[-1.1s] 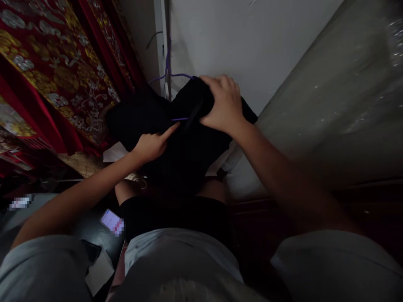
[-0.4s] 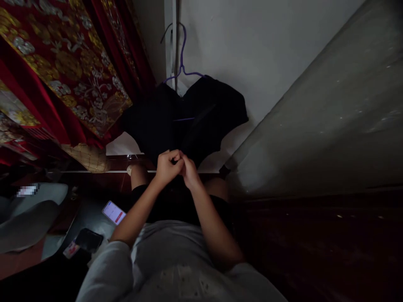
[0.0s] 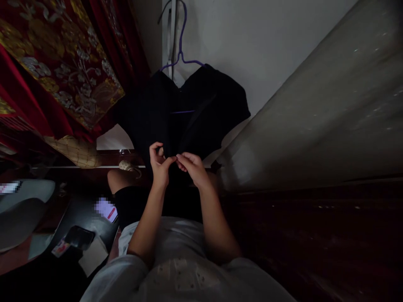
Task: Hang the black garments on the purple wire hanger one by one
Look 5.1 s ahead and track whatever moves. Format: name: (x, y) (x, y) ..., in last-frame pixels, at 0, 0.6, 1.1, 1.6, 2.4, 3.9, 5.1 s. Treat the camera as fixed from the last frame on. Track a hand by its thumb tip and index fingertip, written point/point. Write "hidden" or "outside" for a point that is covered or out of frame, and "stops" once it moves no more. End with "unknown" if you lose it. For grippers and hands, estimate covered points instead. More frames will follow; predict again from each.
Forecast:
black garment: (179, 122) (178, 119) (174, 118) (176, 119) (176, 126) (187, 145) (184, 142)
left hand: (175, 157)/(162, 146) (180, 160)/(177, 157) (175, 159)/(178, 157) (170, 163)/(170, 155) (179, 165)/(179, 165) (150, 143)/(152, 148) (149, 154)/(143, 155)
right hand: (176, 155)/(178, 164) (178, 155)/(180, 163) (179, 135)/(179, 144) (177, 151)/(177, 160) (178, 94)/(180, 107) (192, 154)/(195, 164) (207, 101)/(217, 107)

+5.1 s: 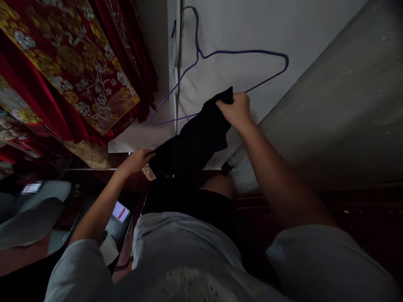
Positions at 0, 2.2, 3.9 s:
black garment: (192, 144) (152, 159) (189, 135)
purple wire hanger: (203, 71) (142, 107) (176, 83)
left hand: (158, 157)/(152, 157) (151, 120)/(152, 115) (166, 120)/(167, 135)
right hand: (214, 103)/(224, 109) (163, 142)/(157, 142) (249, 89)/(250, 84)

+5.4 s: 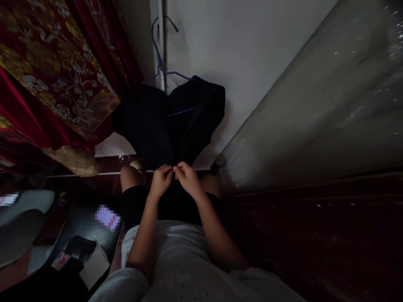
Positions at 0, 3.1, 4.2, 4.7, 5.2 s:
black garment: (171, 130) (173, 150) (180, 134) (184, 133) (180, 109)
purple wire hanger: (164, 84) (164, 84) (157, 82) (159, 81) (141, 63)
left hand: (174, 170)/(176, 173) (144, 155)/(140, 159) (122, 77)/(125, 90) (131, 88)/(132, 90) (137, 70)/(134, 70)
right hand: (173, 167)/(175, 171) (173, 107)/(180, 113) (218, 95)/(228, 95) unknown

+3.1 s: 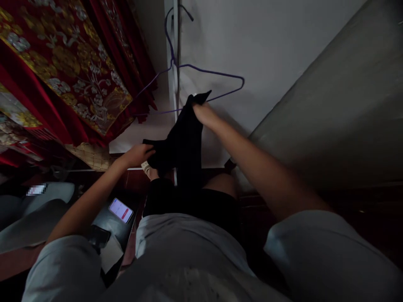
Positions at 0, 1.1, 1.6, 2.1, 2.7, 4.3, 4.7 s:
black garment: (184, 147) (193, 130) (197, 128) (193, 103) (170, 172) (173, 160) (178, 147)
purple wire hanger: (178, 81) (170, 77) (172, 75) (154, 58) (161, 128) (203, 41) (179, 68)
left hand: (156, 151)/(151, 155) (136, 74)/(138, 86) (144, 84)/(145, 86) (149, 66)/(147, 66) (182, 98)/(191, 102) (95, 193)/(98, 187) (167, 158)/(170, 150)
right hand: (186, 102)/(194, 108) (237, 86)/(249, 86) unknown

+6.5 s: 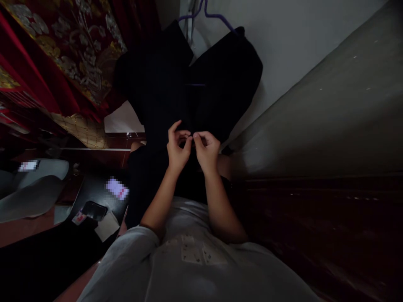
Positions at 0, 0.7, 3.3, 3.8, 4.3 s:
black garment: (179, 109) (177, 111) (183, 157) (180, 150) (167, 143)
left hand: (194, 136)/(181, 122) (189, 139)/(188, 131) (180, 125)/(182, 127) unknown
right hand: (195, 134)/(193, 136) (208, 52)/(207, 57) (193, 139)/(199, 133) (181, 141)/(177, 132) (192, 72)/(189, 80)

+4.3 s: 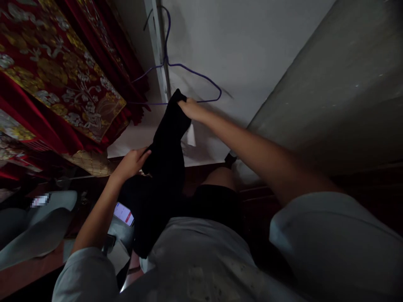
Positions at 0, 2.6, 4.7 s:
black garment: (165, 164) (176, 131) (150, 168)
purple wire hanger: (168, 78) (171, 65) (124, 126)
left hand: (150, 152)/(149, 159) (141, 91)/(134, 109) (118, 145)/(137, 129)
right hand: (176, 102)/(175, 108) (253, 78)/(222, 94) (196, 106)/(197, 109)

